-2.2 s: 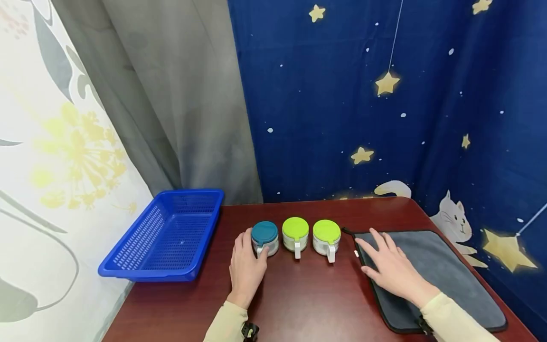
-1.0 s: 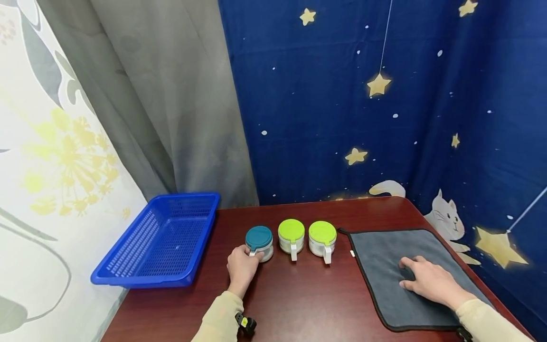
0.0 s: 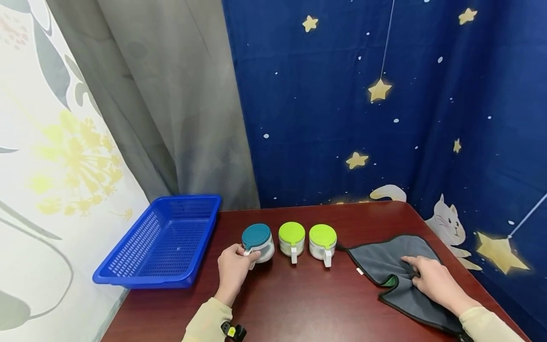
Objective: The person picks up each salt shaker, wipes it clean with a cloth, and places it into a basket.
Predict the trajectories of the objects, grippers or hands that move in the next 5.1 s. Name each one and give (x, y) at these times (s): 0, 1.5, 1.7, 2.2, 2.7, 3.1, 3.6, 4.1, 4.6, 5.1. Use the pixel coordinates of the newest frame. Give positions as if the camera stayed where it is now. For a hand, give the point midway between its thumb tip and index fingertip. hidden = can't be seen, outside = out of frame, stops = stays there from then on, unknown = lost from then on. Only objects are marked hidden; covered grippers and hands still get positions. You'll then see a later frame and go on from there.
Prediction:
salt shaker with teal lid: (258, 242) (264, 244) (267, 245) (265, 244) (263, 242) (263, 241) (262, 244) (258, 251) stops
gray and green cloth: (405, 276) (330, 258) (307, 256) (286, 254) (283, 250) (293, 252) (287, 255) (281, 251) (281, 256) (287, 269)
left hand: (248, 256) (252, 259) (255, 260) (258, 263) (257, 261) (253, 257) (250, 261) (249, 268) (246, 273) (243, 271)
right hand: (404, 270) (330, 243) (311, 239) (281, 240) (273, 253) (276, 269) (279, 263) (274, 254) (272, 261) (281, 270)

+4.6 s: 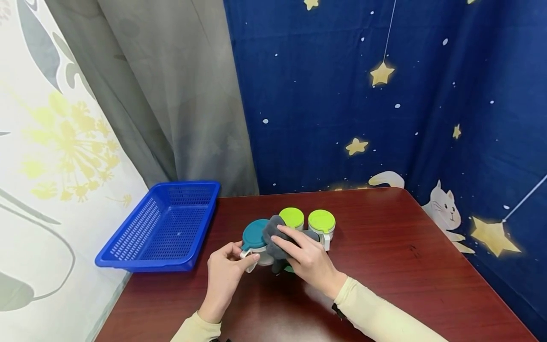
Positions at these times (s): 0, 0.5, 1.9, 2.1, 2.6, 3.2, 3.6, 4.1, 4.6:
salt shaker with teal lid: (257, 240) (258, 239) (262, 242) (263, 244) (263, 245) (262, 245) (265, 246) (263, 249) (270, 255)
gray and green cloth: (281, 241) (287, 253) (292, 244) (292, 236) (290, 241) (294, 257) (296, 258) (296, 249) (298, 247)
left hand: (247, 258) (244, 256) (245, 258) (246, 261) (244, 262) (244, 261) (247, 263) (242, 266) (247, 269)
right hand: (273, 246) (281, 255) (286, 241) (286, 235) (284, 241) (285, 249) (288, 251) (291, 240) (290, 239)

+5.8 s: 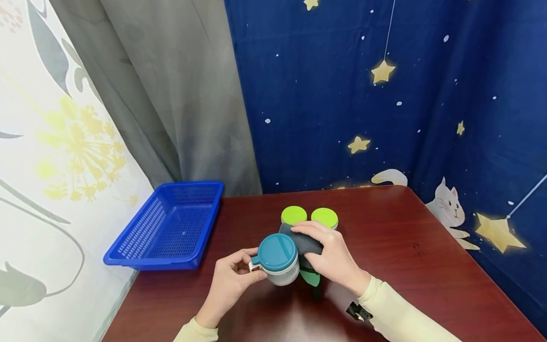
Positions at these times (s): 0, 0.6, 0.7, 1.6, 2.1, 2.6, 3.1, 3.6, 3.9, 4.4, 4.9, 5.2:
salt shaker with teal lid: (279, 258) (275, 257) (275, 257) (277, 260) (279, 260) (277, 258) (278, 261) (282, 267) (283, 269) (283, 270) (284, 273) (286, 275)
gray and green cloth: (305, 249) (303, 249) (303, 249) (299, 240) (307, 258) (306, 255) (305, 244) (298, 238) (298, 243) (310, 268) (312, 270) (310, 262)
left hand: (255, 272) (253, 271) (252, 271) (255, 271) (255, 272) (255, 268) (256, 271) (258, 277) (259, 278) (258, 280) stops
right hand: (293, 240) (290, 235) (287, 238) (288, 235) (289, 243) (291, 243) (295, 237) (291, 234) (288, 240) (284, 255) (287, 257) (290, 253)

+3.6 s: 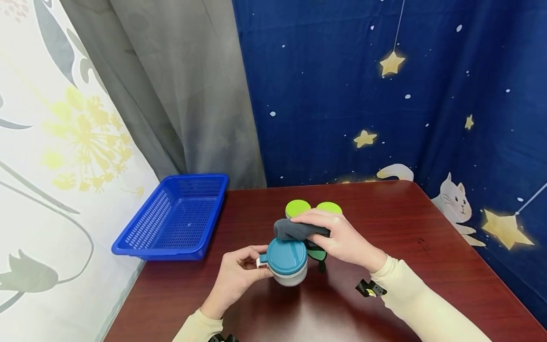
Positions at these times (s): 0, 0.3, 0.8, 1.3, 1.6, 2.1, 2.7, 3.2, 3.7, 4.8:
salt shaker with teal lid: (287, 260) (288, 262) (287, 264) (289, 266) (290, 269) (294, 273) (295, 277) (285, 261) (274, 244) (273, 237)
gray and green cloth: (303, 233) (303, 237) (315, 262) (316, 264) (315, 256) (299, 234) (295, 247) (313, 261) (309, 256) (304, 252)
left hand: (263, 270) (264, 271) (263, 273) (264, 275) (264, 277) (268, 278) (267, 281) (261, 269) (255, 257) (261, 252)
right hand: (296, 228) (293, 234) (289, 248) (292, 251) (294, 247) (294, 233) (287, 247) (292, 250) (295, 244) (293, 237)

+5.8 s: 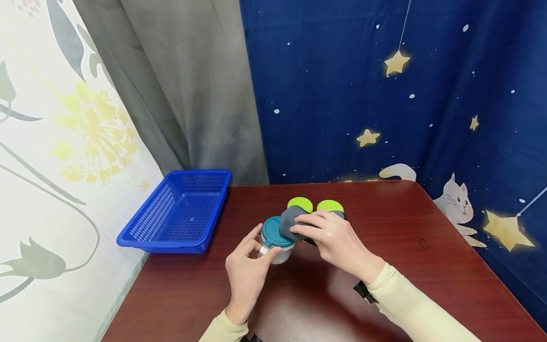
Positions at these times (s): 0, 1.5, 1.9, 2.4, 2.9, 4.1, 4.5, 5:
salt shaker with teal lid: (277, 239) (281, 243) (280, 249) (285, 248) (286, 247) (290, 253) (290, 250) (293, 249)
gray and green cloth: (301, 224) (306, 223) (297, 231) (299, 230) (312, 223) (300, 231) (308, 227) (312, 226)
left hand: (269, 252) (271, 256) (276, 258) (277, 258) (278, 260) (282, 263) stops
right hand: (295, 232) (301, 230) (289, 243) (294, 241) (306, 230) (293, 242) (302, 231) (306, 229)

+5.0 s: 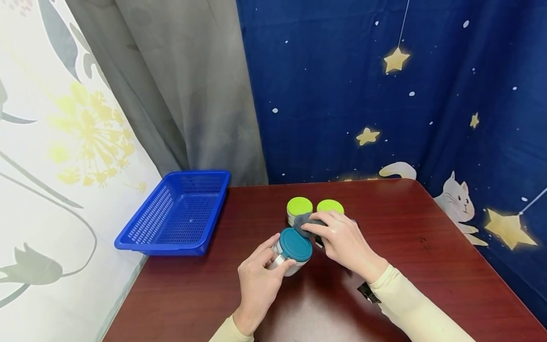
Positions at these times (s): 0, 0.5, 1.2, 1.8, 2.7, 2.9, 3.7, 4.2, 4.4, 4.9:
salt shaker with teal lid: (293, 251) (295, 255) (287, 257) (281, 246) (254, 205) (243, 197) (193, 177) (182, 184) (184, 189) (183, 195)
gray and green cloth: (312, 227) (301, 231) (297, 235) (299, 232) (308, 242) (316, 240) (334, 241) stops
left hand: (282, 266) (287, 265) (280, 259) (271, 249) (237, 210) (227, 202) (179, 178) (172, 186) (173, 191) (173, 197)
right hand: (306, 231) (296, 241) (294, 250) (294, 248) (305, 242) (312, 240) (332, 234) (333, 237) stops

